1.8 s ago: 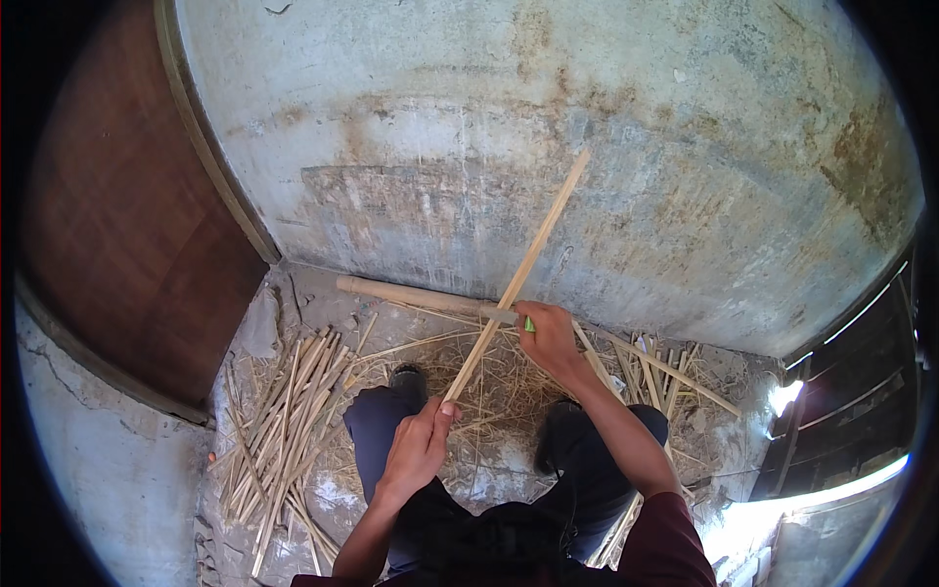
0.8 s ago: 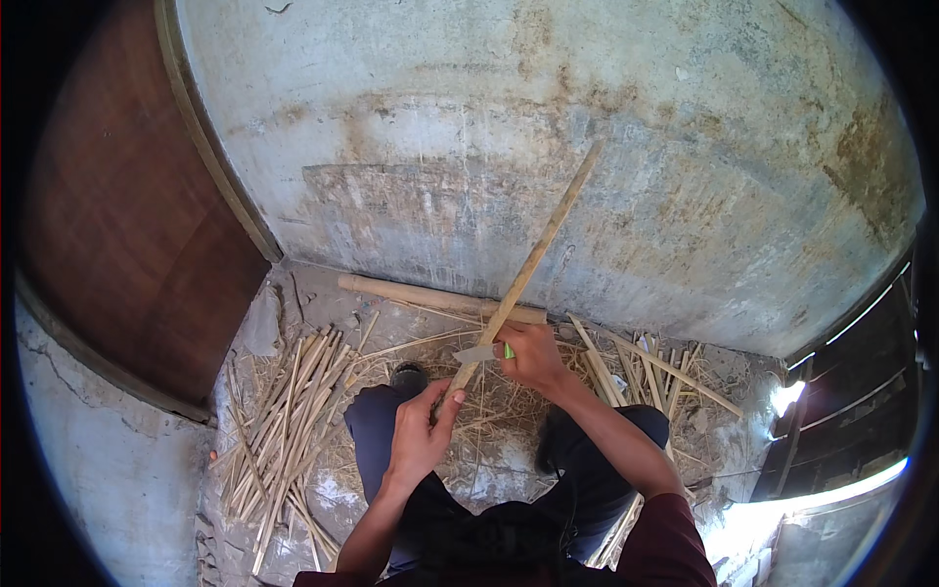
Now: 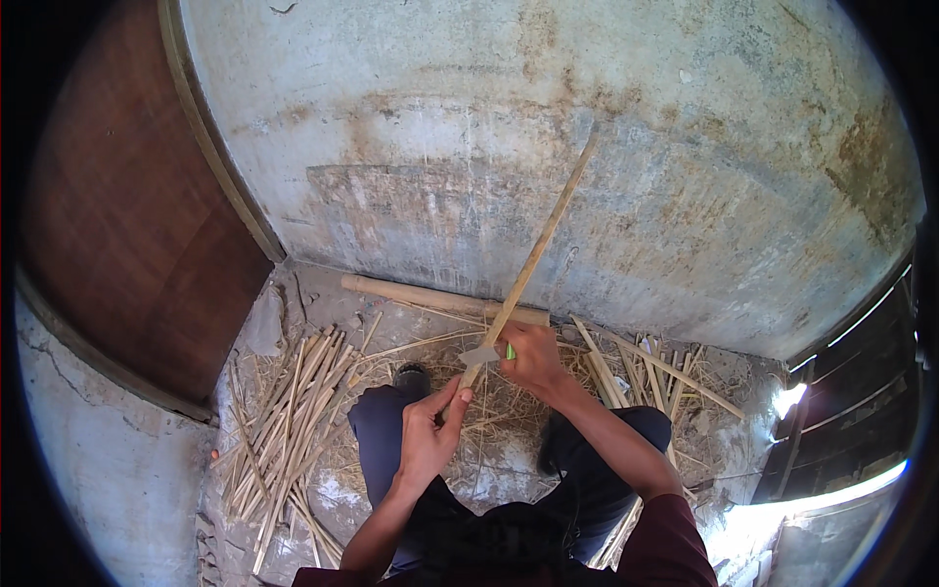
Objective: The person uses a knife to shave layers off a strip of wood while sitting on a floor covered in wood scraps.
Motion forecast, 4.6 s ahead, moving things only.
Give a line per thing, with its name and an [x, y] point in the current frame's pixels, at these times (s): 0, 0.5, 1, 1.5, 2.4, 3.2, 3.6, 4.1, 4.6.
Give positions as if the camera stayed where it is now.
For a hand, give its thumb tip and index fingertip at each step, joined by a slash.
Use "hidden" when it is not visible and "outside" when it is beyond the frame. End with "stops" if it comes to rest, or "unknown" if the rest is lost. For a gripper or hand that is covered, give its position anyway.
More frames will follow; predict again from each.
long bamboo strip: [515, 293] [517, 287] [529, 323] [524, 343] [507, 344] [495, 305] [486, 299] stops
knife with green handle: [496, 352] [515, 321] [586, 267] [595, 259] [617, 256] [513, 324] [490, 350] [488, 353] [491, 346]
left hand: [468, 394]/[460, 377] [466, 393]/[458, 378] [462, 431]/[456, 412] [457, 456]/[452, 438] [434, 448]/[447, 445] [431, 404]/[458, 429] [431, 396]/[456, 418] [438, 398]/[459, 420] [442, 394]/[458, 418]
right hand: [501, 352]/[498, 340] [523, 322]/[523, 318] [578, 277]/[573, 270] [597, 263]/[594, 251] [594, 272]/[594, 278] [522, 327]/[517, 321] [498, 350]/[498, 344] [497, 352]/[499, 343] [501, 344]/[502, 338]

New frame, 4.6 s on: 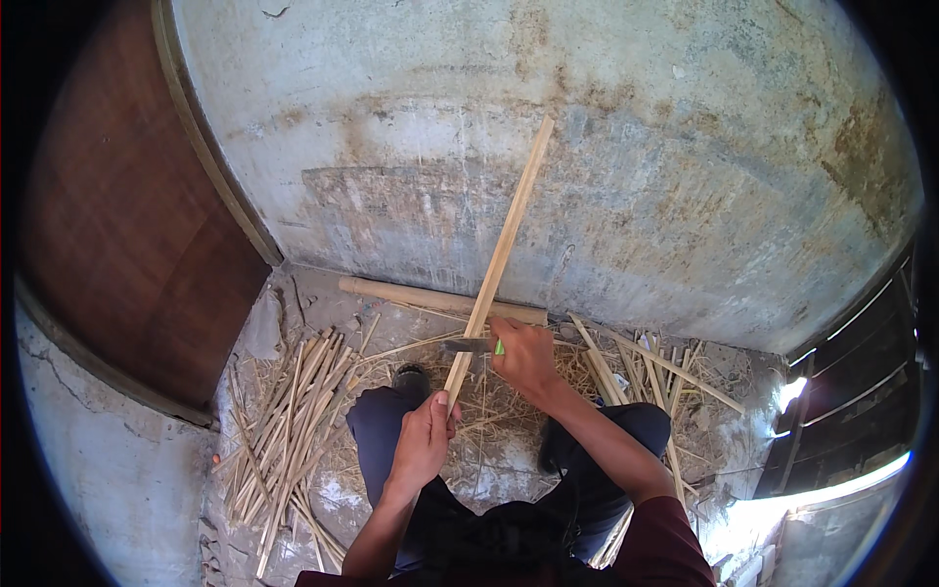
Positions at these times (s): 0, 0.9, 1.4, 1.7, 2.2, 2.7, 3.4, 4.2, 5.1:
long bamboo strip: [484, 298] [481, 294] [495, 337] [492, 348] [442, 331] [469, 355] [502, 431] [398, 398] [305, 385]
knife with green handle: [487, 345] [497, 314] [553, 267] [575, 261] [584, 304] [570, 259] hidden hidden [522, 331]
left hand: [439, 394]/[455, 418] [436, 400]/[451, 424] [433, 444]/[443, 467] [420, 454]/[430, 477] [379, 434]/[392, 458] [398, 444]/[406, 468] [415, 486]/[416, 507] [365, 431]/[362, 442] [389, 371]/[376, 373]
right hand: [497, 343]/[499, 338] [513, 315]/[514, 312] [562, 279]/[558, 271] [577, 271]/[576, 269] [584, 305]/[586, 309] [575, 268]/[569, 261] [599, 287]/[602, 282] [536, 354]/[557, 349] [500, 349]/[493, 344]

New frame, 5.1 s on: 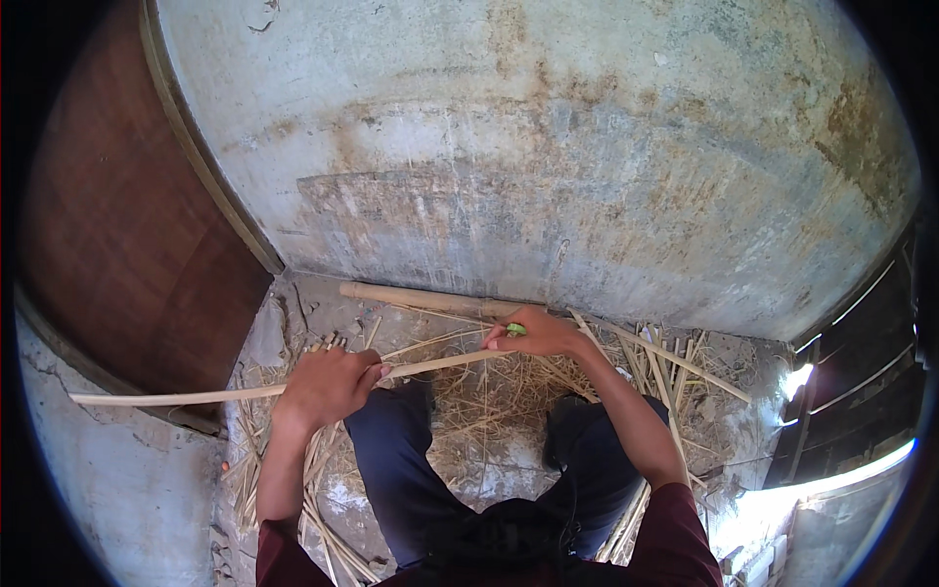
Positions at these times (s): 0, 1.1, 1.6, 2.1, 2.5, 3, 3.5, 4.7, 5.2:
long bamboo strip: [301, 387] [357, 262] [386, 207] [327, 174] [260, 135] [476, 194] [533, 240] [533, 233] [537, 227]
knife with green handle: [514, 327] [528, 288] [537, 288] [560, 263] [601, 247] [591, 274] [505, 325] [486, 337] [495, 329]
left hand: [380, 371]/[369, 374] [416, 364]/[394, 348] [484, 290]/[469, 257] [407, 245]/[401, 227] [298, 183]/[310, 194] [410, 332]/[407, 325] [466, 369]/[455, 368] [468, 361]/[470, 370] [473, 356]/[474, 361]
right hand: [492, 346]/[486, 341] [501, 311]/[500, 312] [506, 309]/[498, 310] [537, 277]/[520, 268] [579, 257]/[557, 246] [578, 265]/[565, 264] [517, 318]/[515, 314] [497, 333]/[499, 320] [503, 315]/[507, 310]

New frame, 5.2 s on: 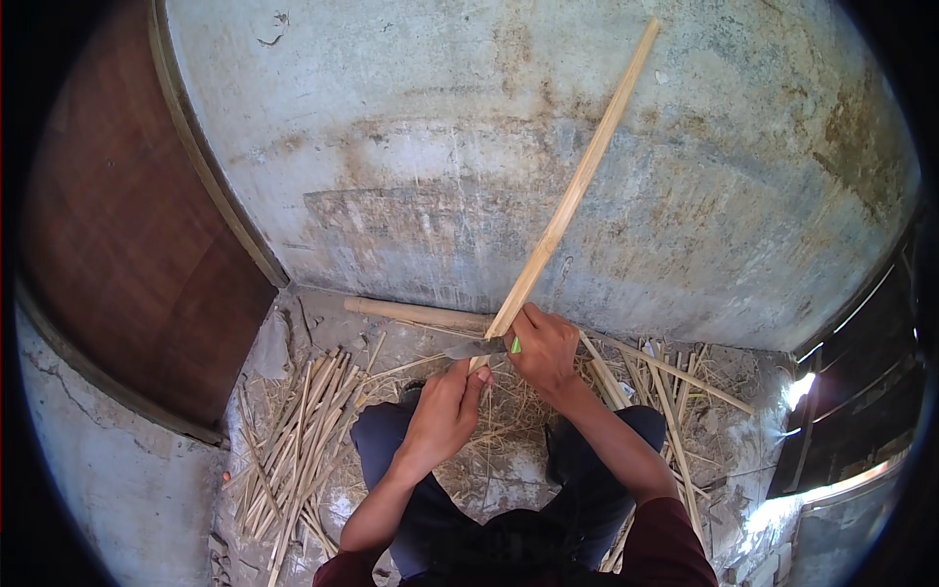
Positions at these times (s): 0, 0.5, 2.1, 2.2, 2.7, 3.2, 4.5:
long bamboo strip: [544, 247] [513, 237] [474, 266] [474, 266] [470, 275] [470, 306] [470, 328]
knife with green handle: [503, 345] [479, 341] [475, 305] [475, 306] [474, 304] [503, 285] [489, 307]
left hand: [482, 371]/[483, 376] [460, 371]/[464, 380] [431, 420]/[436, 429] [432, 420]/[437, 430] [430, 418]/[434, 427] [419, 432]/[425, 441] [427, 441]/[430, 450]
right hand: [511, 331]/[515, 326] [487, 324]/[493, 320] [485, 301]/[489, 297] [486, 300]/[491, 296] [494, 293]/[495, 292] [518, 288]/[516, 284] [504, 303]/[502, 298]

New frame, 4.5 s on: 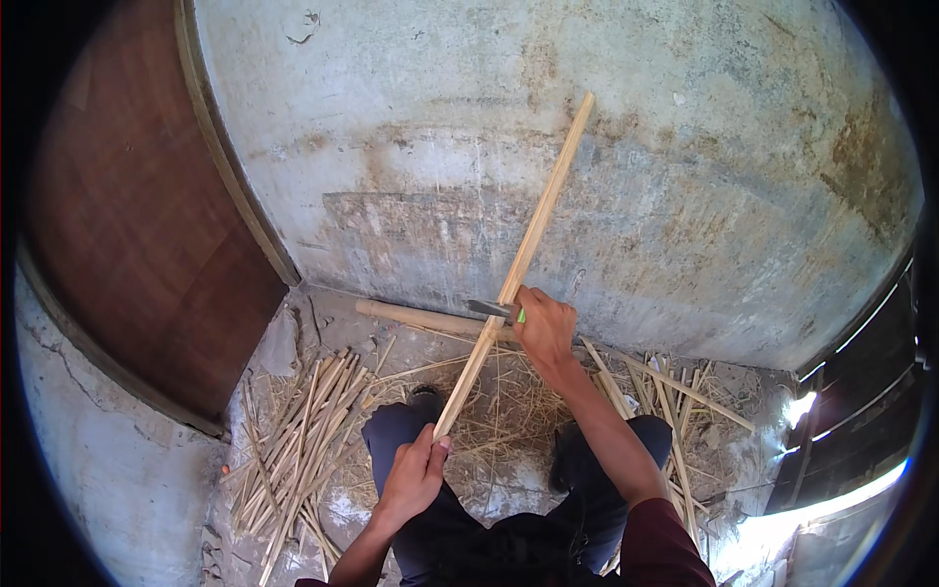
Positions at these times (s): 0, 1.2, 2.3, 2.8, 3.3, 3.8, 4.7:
long bamboo strip: [490, 332] [494, 398] [430, 391] [472, 404] [488, 382] [496, 354] [500, 357]
knife with green handle: [508, 313] [599, 257] [584, 283] [590, 272] [590, 276] [576, 299] [535, 311]
left hand: [443, 440]/[444, 449] [419, 505]/[412, 508] [381, 495]/[382, 506] [402, 497]/[405, 500] [456, 401]/[440, 366] [493, 372]/[501, 384] [493, 379]/[492, 395]
right hand: [522, 310]/[521, 305] [608, 267]/[605, 259] [569, 294]/[565, 297] [561, 276]/[549, 273] [556, 276]/[543, 277] [559, 300]/[552, 287] [549, 311]/[550, 307]

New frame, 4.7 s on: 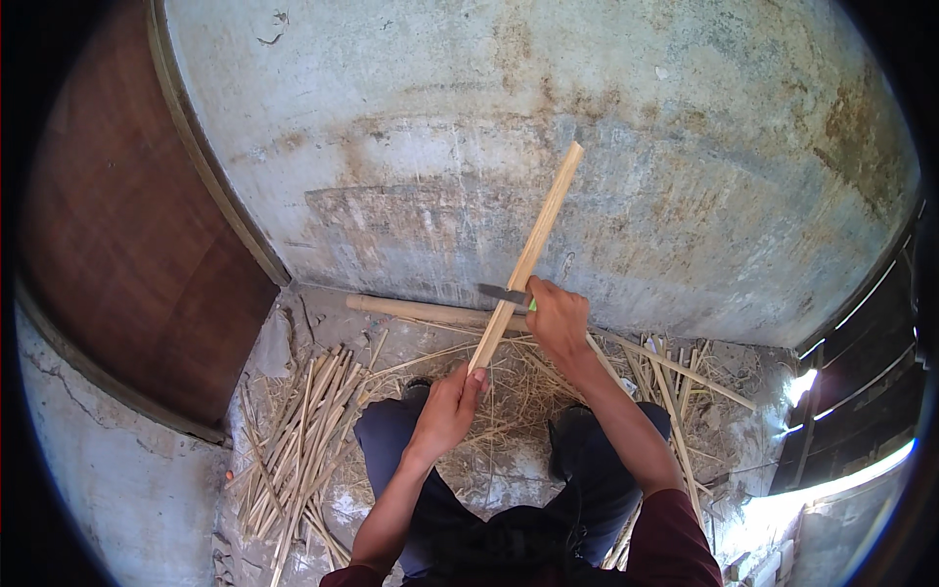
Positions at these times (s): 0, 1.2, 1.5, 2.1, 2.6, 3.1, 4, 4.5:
long bamboo strip: [486, 349] [482, 358] [480, 361] [479, 376] [474, 395] [477, 410] [457, 390] [465, 377]
knife with green handle: [521, 299] [519, 303] [523, 299] [543, 276] [559, 264] [586, 258] [500, 333] [490, 351]
left hand: [479, 372]/[480, 389] [472, 390]/[472, 403] [472, 393]/[472, 407] [468, 413]/[467, 428] [457, 441]/[454, 453] [451, 459]/[450, 469] [439, 418]/[440, 446] [449, 398]/[450, 432]
right hand: [536, 299]/[536, 294] [535, 306]/[532, 301] [537, 302]/[535, 297] [557, 283]/[552, 277] [570, 273]/[564, 266] [585, 260]/[585, 257] [508, 330]/[504, 324] [494, 344]/[492, 337]

